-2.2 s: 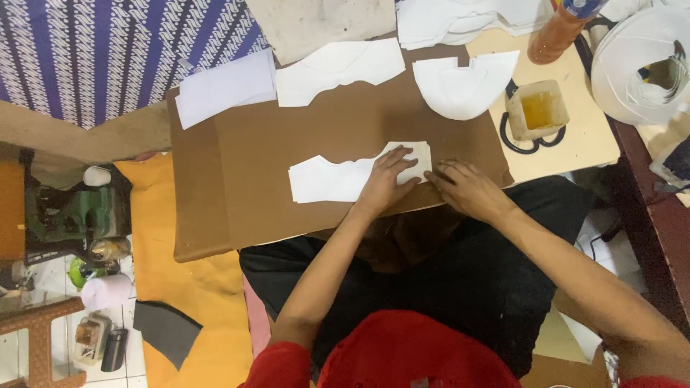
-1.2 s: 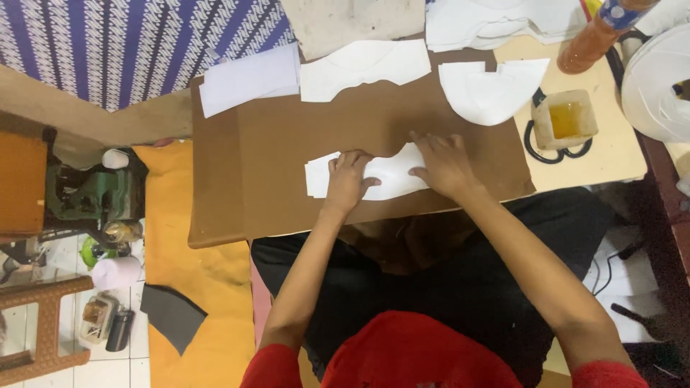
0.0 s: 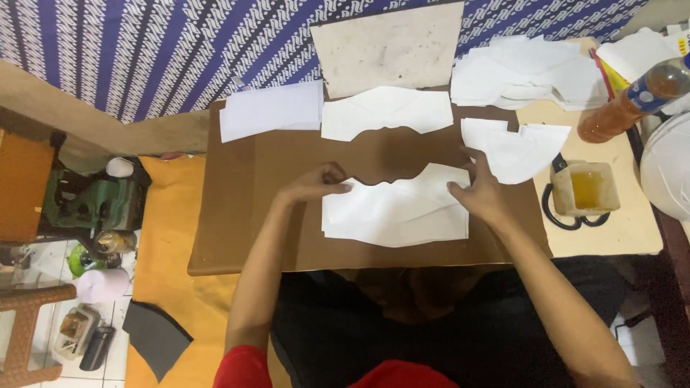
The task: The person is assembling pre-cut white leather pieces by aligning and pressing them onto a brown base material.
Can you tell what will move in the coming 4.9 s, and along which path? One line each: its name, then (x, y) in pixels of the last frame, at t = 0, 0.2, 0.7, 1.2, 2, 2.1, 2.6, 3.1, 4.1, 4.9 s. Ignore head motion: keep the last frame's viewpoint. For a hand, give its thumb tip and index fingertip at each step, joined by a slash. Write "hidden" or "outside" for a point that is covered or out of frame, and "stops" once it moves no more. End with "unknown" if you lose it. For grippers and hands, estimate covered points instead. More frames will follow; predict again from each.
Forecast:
white notched leather piece: (396, 209) (394, 205) (399, 203) (390, 145) (389, 114) stops
left hand: (352, 189)/(343, 179) (319, 171)/(331, 190) (368, 212)/(349, 215) (360, 159)/(348, 156) (394, 198)/(389, 189) (412, 236)/(406, 205) (436, 246)/(427, 205) (443, 245)/(441, 214) (450, 240)/(453, 218) (450, 241)/(453, 218)
right hand: (450, 189)/(467, 151) (451, 196)/(471, 157) (447, 206)/(486, 169) (437, 155)/(476, 124) (465, 169)/(488, 137) (483, 183)/(497, 164) (574, 195)/(596, 183) (584, 206)/(592, 208) (472, 224)/(467, 209) (474, 251)/(467, 237)

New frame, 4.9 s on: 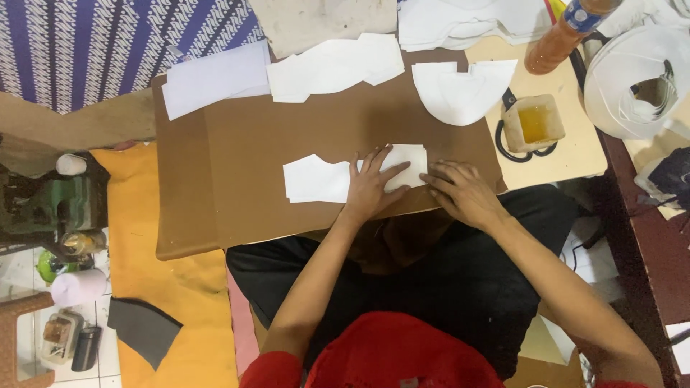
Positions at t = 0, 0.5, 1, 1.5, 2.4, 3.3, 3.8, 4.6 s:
stack of white notched leather pieces: (354, 179) (354, 179) (358, 177) (360, 177) (349, 162) (351, 169) stops
white notched leather piece: (354, 179) (354, 179) (358, 177) (360, 177) (350, 162) (353, 168) stops
left hand: (408, 187)/(409, 164) (393, 172)/(405, 156) (388, 173)/(379, 151) (391, 161)/(383, 144) (309, 171)/(312, 172) (412, 186)/(410, 161) stops
right hand: (431, 193)/(423, 180) (433, 196)/(428, 179) (448, 185)/(460, 162) (444, 186)/(466, 167) (399, 156)/(420, 115) (431, 162)/(416, 150) (433, 168)/(419, 159) (439, 191)/(431, 182)

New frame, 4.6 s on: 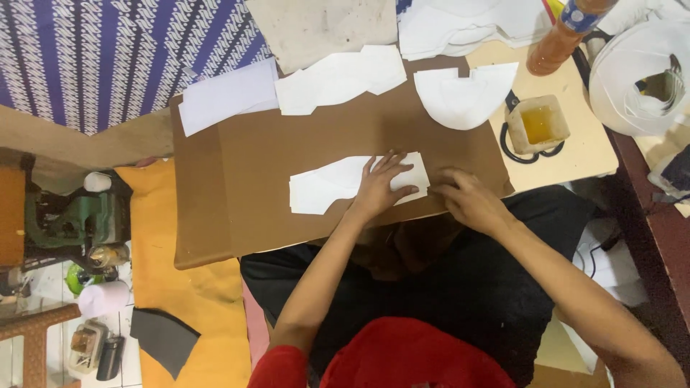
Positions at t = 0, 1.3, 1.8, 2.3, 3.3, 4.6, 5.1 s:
white notched leather piece: (358, 178) (345, 103) (344, 78) stops
left hand: (415, 189)/(413, 168) (313, 106)/(314, 97) (306, 70)/(301, 62) (381, 203)/(369, 152) (407, 207)/(399, 155) (408, 200)/(409, 174) (408, 200)/(409, 173)
right hand: (442, 198)/(433, 189) (383, 86)/(387, 63) (371, 43)/(375, 20) (459, 135)/(475, 111) (528, 137)/(537, 139) (427, 172)/(418, 164) (425, 172)/(417, 165)

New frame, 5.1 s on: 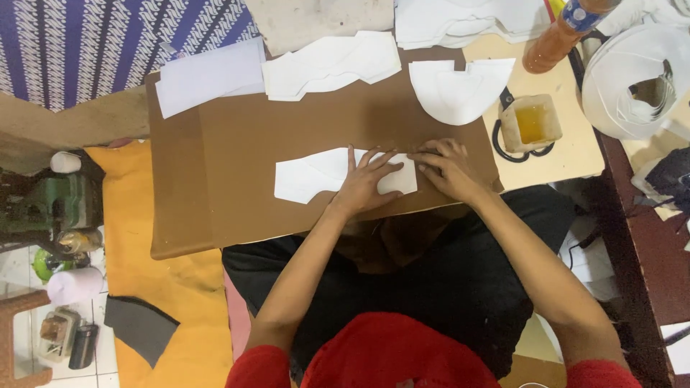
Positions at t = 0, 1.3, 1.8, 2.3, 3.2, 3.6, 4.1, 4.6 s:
left hand: (401, 196)/(403, 168) (372, 168)/(381, 150) (370, 175)/(370, 149) (374, 166)/(373, 144) (332, 189)/(328, 192) (373, 192)/(373, 195) (415, 194)/(397, 155) (396, 197)/(396, 158)
right hand: (420, 167)/(411, 160) (439, 188)/(431, 173) (450, 180)/(452, 155) (449, 182)/(456, 155) (402, 158)/(404, 131) (406, 156)/(402, 137) (422, 157)/(415, 150) (416, 167)/(410, 156)

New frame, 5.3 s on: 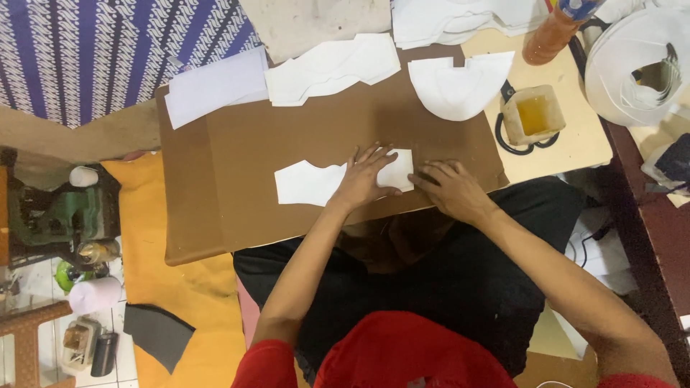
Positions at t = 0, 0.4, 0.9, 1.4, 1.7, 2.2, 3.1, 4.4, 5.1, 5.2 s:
white notched leather piece: (342, 181) (342, 181) (346, 179) (349, 173) (344, 159) (342, 114) (328, 65) stops
left hand: (401, 195)/(398, 156) (403, 196)/(396, 152) (364, 196)/(348, 161) (359, 172)/(349, 153) (327, 158)/(324, 161) (305, 128)/(309, 133) (317, 119)/(321, 127) (386, 199)/(375, 163) (386, 199)/(374, 168) (385, 198)/(374, 169)
right hand: (425, 189)/(413, 181) (426, 195)/(415, 187) (437, 183)/(443, 162) (385, 182)/(427, 146) (363, 148)/(398, 127) (375, 104)/(413, 75) (384, 80)/(410, 51) (531, 112)/(540, 108) (536, 134)/(553, 120) (537, 132)/(552, 131)

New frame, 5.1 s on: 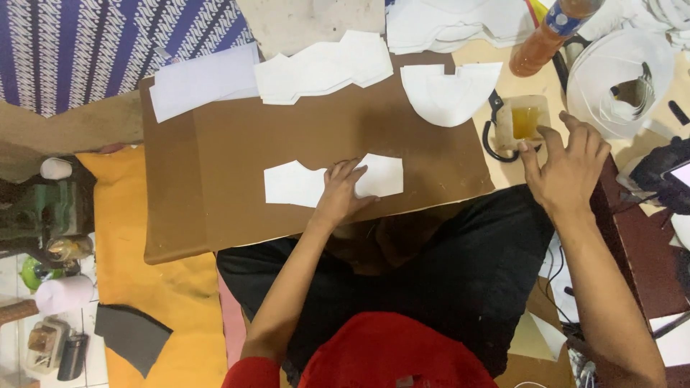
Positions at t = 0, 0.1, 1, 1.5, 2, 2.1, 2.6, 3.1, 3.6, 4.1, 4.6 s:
stack of white notched leather pieces: (334, 183) (334, 183) (334, 183) (334, 183) (334, 183) (334, 183) (334, 183) (334, 183) (332, 181) (318, 186) (338, 181)
left hand: (377, 200)/(366, 170) (377, 200)/(367, 170) (396, 189)/(393, 164) (395, 193)/(392, 164) (395, 192)/(392, 164) (394, 192)/(393, 164) (387, 178)/(391, 164) (289, 212)/(293, 208) (300, 176)/(294, 186) (328, 164)/(332, 143) (325, 177)/(321, 162)
right hand: (526, 141)/(541, 129) (527, 140)/(540, 139) (409, 174)/(401, 160) (408, 173)/(398, 162) (411, 188)/(400, 180) (411, 192)/(401, 183) (411, 204)/(403, 193) (356, 193)/(340, 174) (355, 196)/(342, 173) (384, 132)/(399, 120) (386, 174)/(414, 131)

